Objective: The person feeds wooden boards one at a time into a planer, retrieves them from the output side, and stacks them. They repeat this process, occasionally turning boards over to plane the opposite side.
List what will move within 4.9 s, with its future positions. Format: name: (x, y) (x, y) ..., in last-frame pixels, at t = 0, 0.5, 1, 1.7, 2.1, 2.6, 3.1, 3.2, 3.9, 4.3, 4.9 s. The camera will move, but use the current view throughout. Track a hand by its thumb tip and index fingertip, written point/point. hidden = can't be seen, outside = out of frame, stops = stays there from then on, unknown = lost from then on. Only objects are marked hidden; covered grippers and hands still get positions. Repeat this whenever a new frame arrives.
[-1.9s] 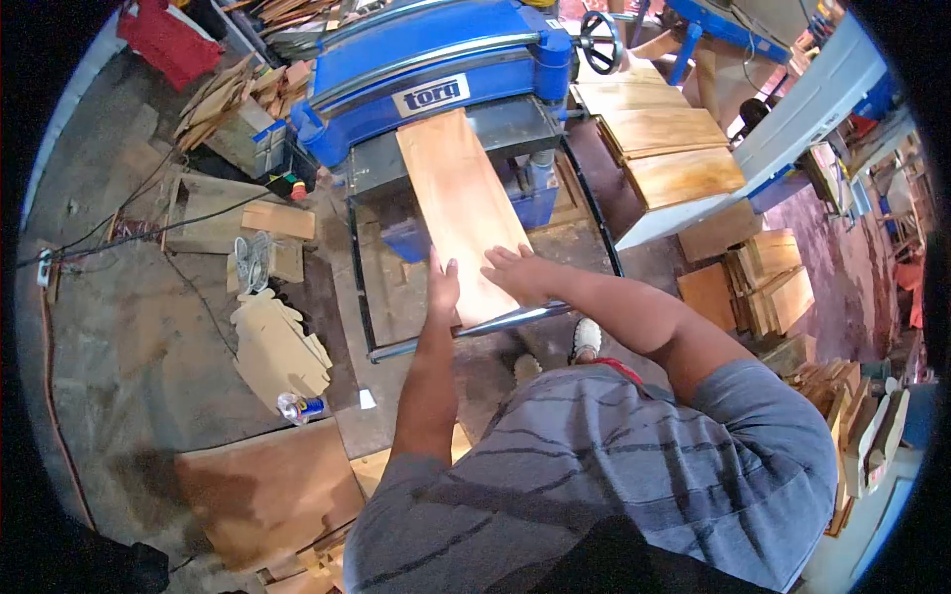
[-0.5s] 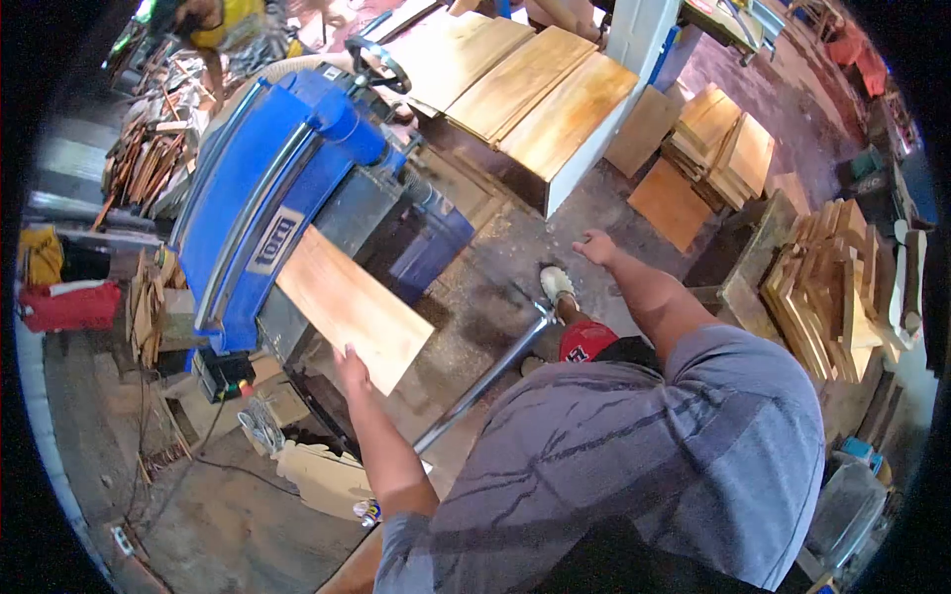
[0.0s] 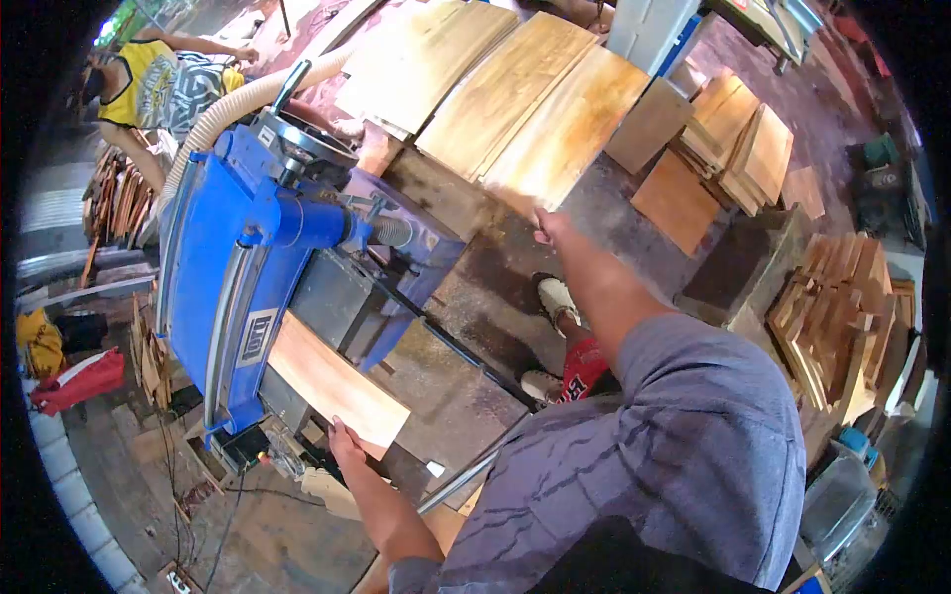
pale pinkish wooden board: (333, 383) (317, 365) (307, 398) (325, 591) (325, 591) (325, 591) (325, 591) (325, 591) (325, 591) hidden hidden
wooden board with orange stain: (566, 129) (571, 127) (567, 201) (340, 528) (351, 540) (355, 482) (384, 471) (377, 474) (388, 448) (368, 454) (361, 448)
left hand: (332, 416)/(333, 418) (359, 376)/(333, 375) (347, 363)/(330, 360) (312, 519)/(304, 508) (314, 541)/(304, 535) (325, 484)/(332, 463) (346, 491)/(347, 475) (344, 495)/(346, 478) (408, 463)/(377, 455) (466, 500)/(423, 488) (459, 487)/(422, 475)
right hand: (533, 206)/(539, 219) (550, 208)/(551, 215) (587, 341)/(575, 322) (501, 549)/(458, 561) (503, 539)/(458, 554) (487, 528)/(467, 507) (504, 490)/(492, 473) (504, 493)/(492, 477) (478, 475)/(474, 470) (452, 464)/(450, 462) (445, 467)/(451, 467)

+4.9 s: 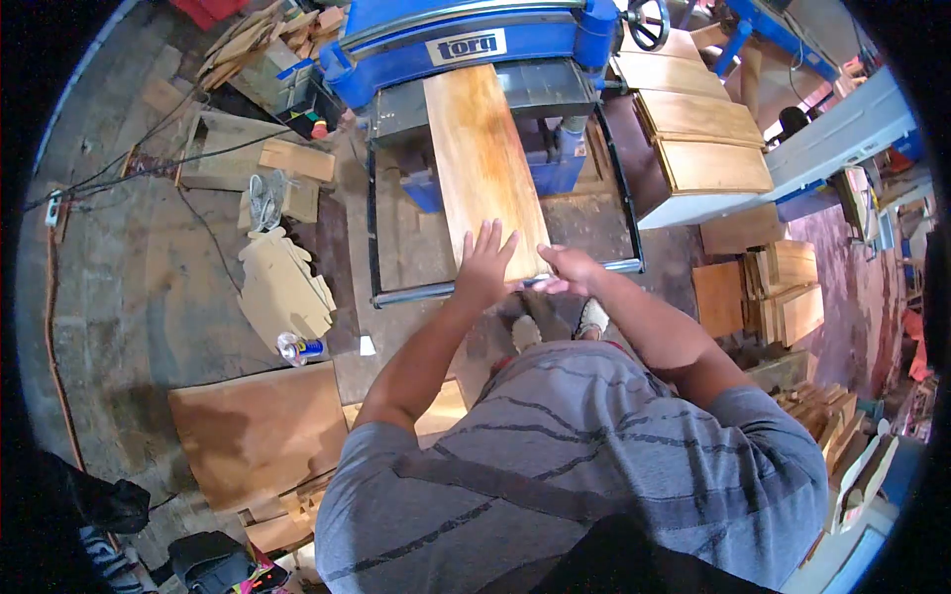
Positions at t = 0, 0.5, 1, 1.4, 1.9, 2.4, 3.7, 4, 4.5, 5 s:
wooden board with orange stain: (484, 166) (457, 176) (442, 171) (443, 170) (427, 174) (434, 156) (430, 129) (431, 123) (432, 116) (434, 110)
left hand: (518, 285)/(515, 232) (481, 299)/(483, 251) (467, 295)/(467, 248) (439, 239)/(421, 220) (415, 223)/(403, 230) (418, 185)/(401, 194) (470, 189)/(442, 156) (469, 179)/(442, 148) (469, 158)/(442, 128) (458, 149)/(435, 128)
right hand: (540, 245)/(533, 257) (505, 254)/(512, 267) (487, 250)/(492, 262) (484, 251)/(490, 261) (475, 245)/(483, 258) (474, 209)/(481, 219) (618, 198)/(627, 181) (620, 197)/(627, 188) (622, 197)/(626, 189) (611, 195)/(614, 192)

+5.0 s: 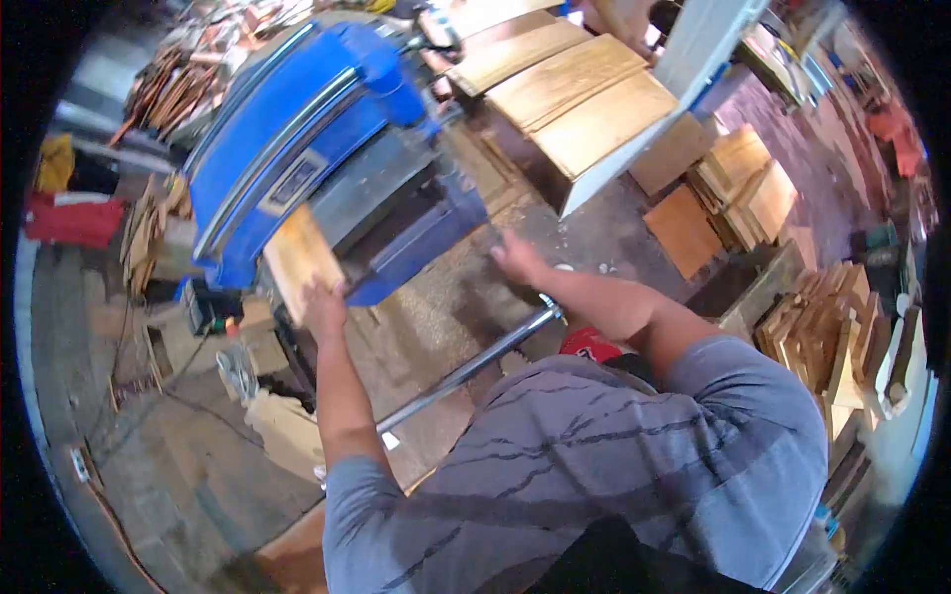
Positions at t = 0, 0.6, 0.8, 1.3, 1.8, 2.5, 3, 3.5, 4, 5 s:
light cream wooden board: (605, 123) (611, 115) (612, 110) (621, 116) (482, 70) (367, 350) (331, 325) (322, 305) (322, 290) (305, 244)
left hand: (340, 285)/(313, 276) (517, 194)/(500, 176) (518, 198)/(504, 185) (518, 197)/(507, 188) (556, 185)/(523, 162) (375, 371)/(379, 356) (360, 392)/(351, 383) (369, 398)/(349, 396) (375, 397)/(373, 396) (374, 396)/(376, 401)
right hand: (494, 251)/(498, 240) (575, 165)/(581, 172) (573, 157)/(578, 165) (609, 177)/(599, 182) (585, 229)/(575, 190) (454, 408)/(414, 410) (393, 380)/(362, 372) (375, 356)/(344, 348) (371, 337)/(336, 330) (420, 288)/(400, 265)

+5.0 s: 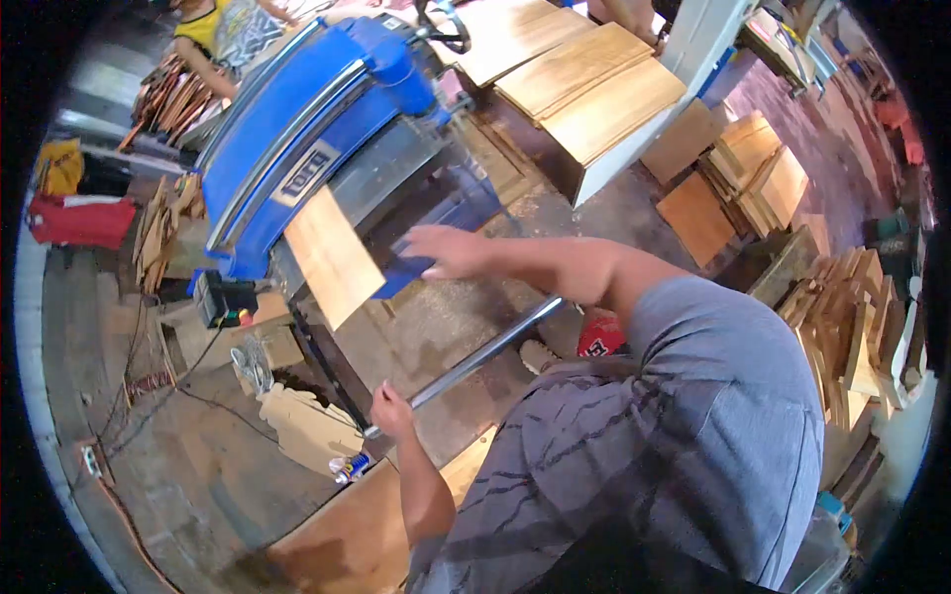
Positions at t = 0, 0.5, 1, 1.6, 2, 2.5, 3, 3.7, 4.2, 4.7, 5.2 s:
golden wooden board with dark grain: (572, 68) (572, 68) (576, 71) (587, 76) (596, 80) (384, 193) (381, 314) (358, 302) (350, 292) (343, 281) (341, 269)
left hand: (388, 383)/(389, 389) (495, 198)/(481, 184) (524, 174)/(519, 173) (524, 172)/(519, 175) (519, 148)/(509, 141) (448, 240)/(425, 225) (369, 346)/(378, 331) (375, 368)/(368, 362) (362, 349)/(359, 344) (351, 333)/(350, 332) (344, 313)/(343, 315)
right hand: (433, 272)/(413, 248) (558, 139)/(562, 138) (533, 113)/(534, 89) (586, 105)/(587, 112) (615, 149)/(606, 147) (523, 312)/(481, 276) (467, 394)/(420, 392) (426, 382)/(388, 366) (427, 376)/(375, 351) (411, 357)/(364, 338) (401, 338)/(353, 318)

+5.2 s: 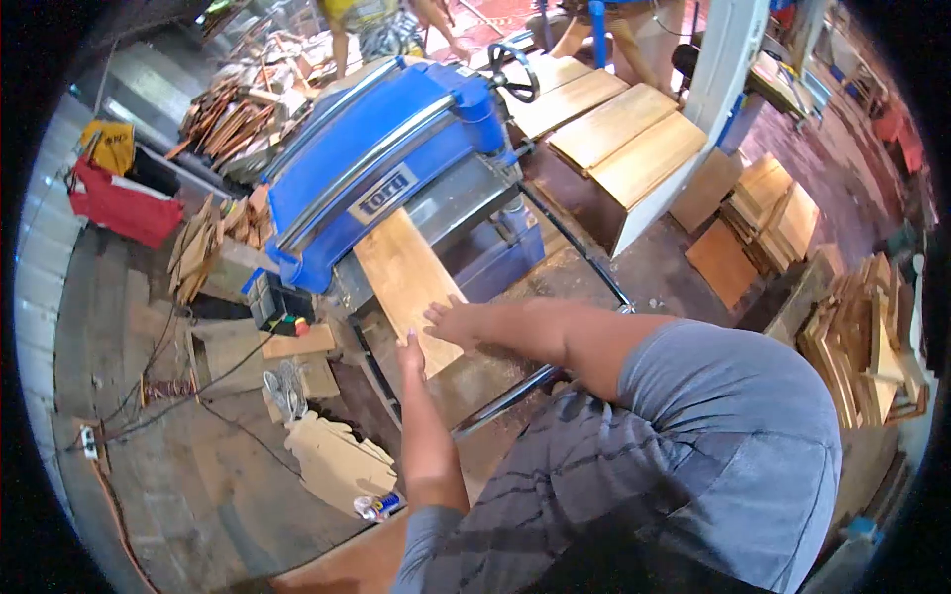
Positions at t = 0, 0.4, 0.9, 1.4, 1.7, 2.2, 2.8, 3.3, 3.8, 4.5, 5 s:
golden wooden board with dark grain: (412, 287) (408, 278) (395, 251) (395, 251) (395, 251) (395, 251) (395, 251) (395, 251) (395, 251) (395, 251) hidden
pale wooden board with thin dark line: (611, 125) (611, 125) (611, 125) (618, 103) (615, 105) (623, 103) (653, 174) (489, 302) (432, 368) (435, 383) (421, 328)
left hand: (411, 329)/(406, 334) (422, 335)/(407, 339) (566, 215)/(561, 198) (574, 202)/(571, 201) (572, 205)/(568, 203) (574, 197)/(569, 200) (623, 239)/(627, 225) (518, 406)/(510, 362) (521, 457)/(488, 416) (522, 455)/(501, 423) (496, 404)/(484, 371)
right hand: (474, 350)/(426, 328) (463, 336)/(436, 320) (597, 187)/(596, 182) (581, 162)/(579, 140) (576, 156)/(571, 141) (602, 173)/(589, 154) (667, 288)/(648, 253) (588, 394)/(549, 376) (519, 440)/(483, 396) (480, 365)/(473, 370) (480, 332)/(474, 344)

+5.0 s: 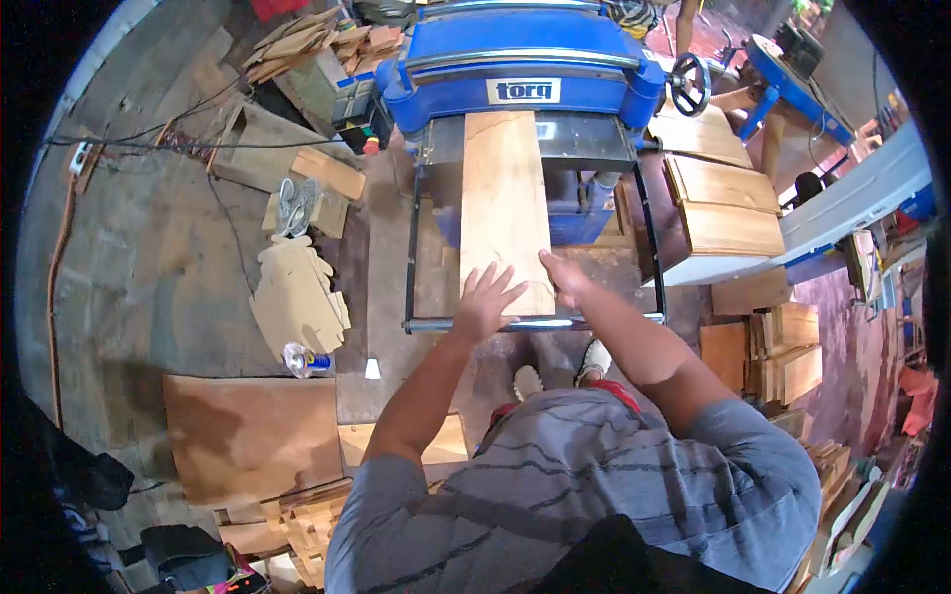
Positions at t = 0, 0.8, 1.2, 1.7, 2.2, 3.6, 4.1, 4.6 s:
pale wooden board with thin dark line: (505, 208) (495, 195) (496, 187) (491, 178) (476, 169) (471, 145) stops
wooden board with knot: (722, 184) (722, 184) (722, 184) (722, 184) (722, 184) (735, 195) (728, 184) (546, 219)
left hand: (513, 322)/(528, 283) (497, 282)/(520, 248) (495, 267)/(517, 231) (493, 252)/(518, 211) (505, 234)/(514, 182) (682, 228)/(673, 224) (713, 221)/(702, 215) (569, 237)/(609, 234)
right hand: (540, 251)/(525, 258) (540, 232)/(535, 242) (650, 255)/(660, 240) (652, 262)/(657, 258) (647, 253)/(646, 250) (723, 221)/(718, 222) (742, 296)/(734, 277) (585, 363)/(573, 316)

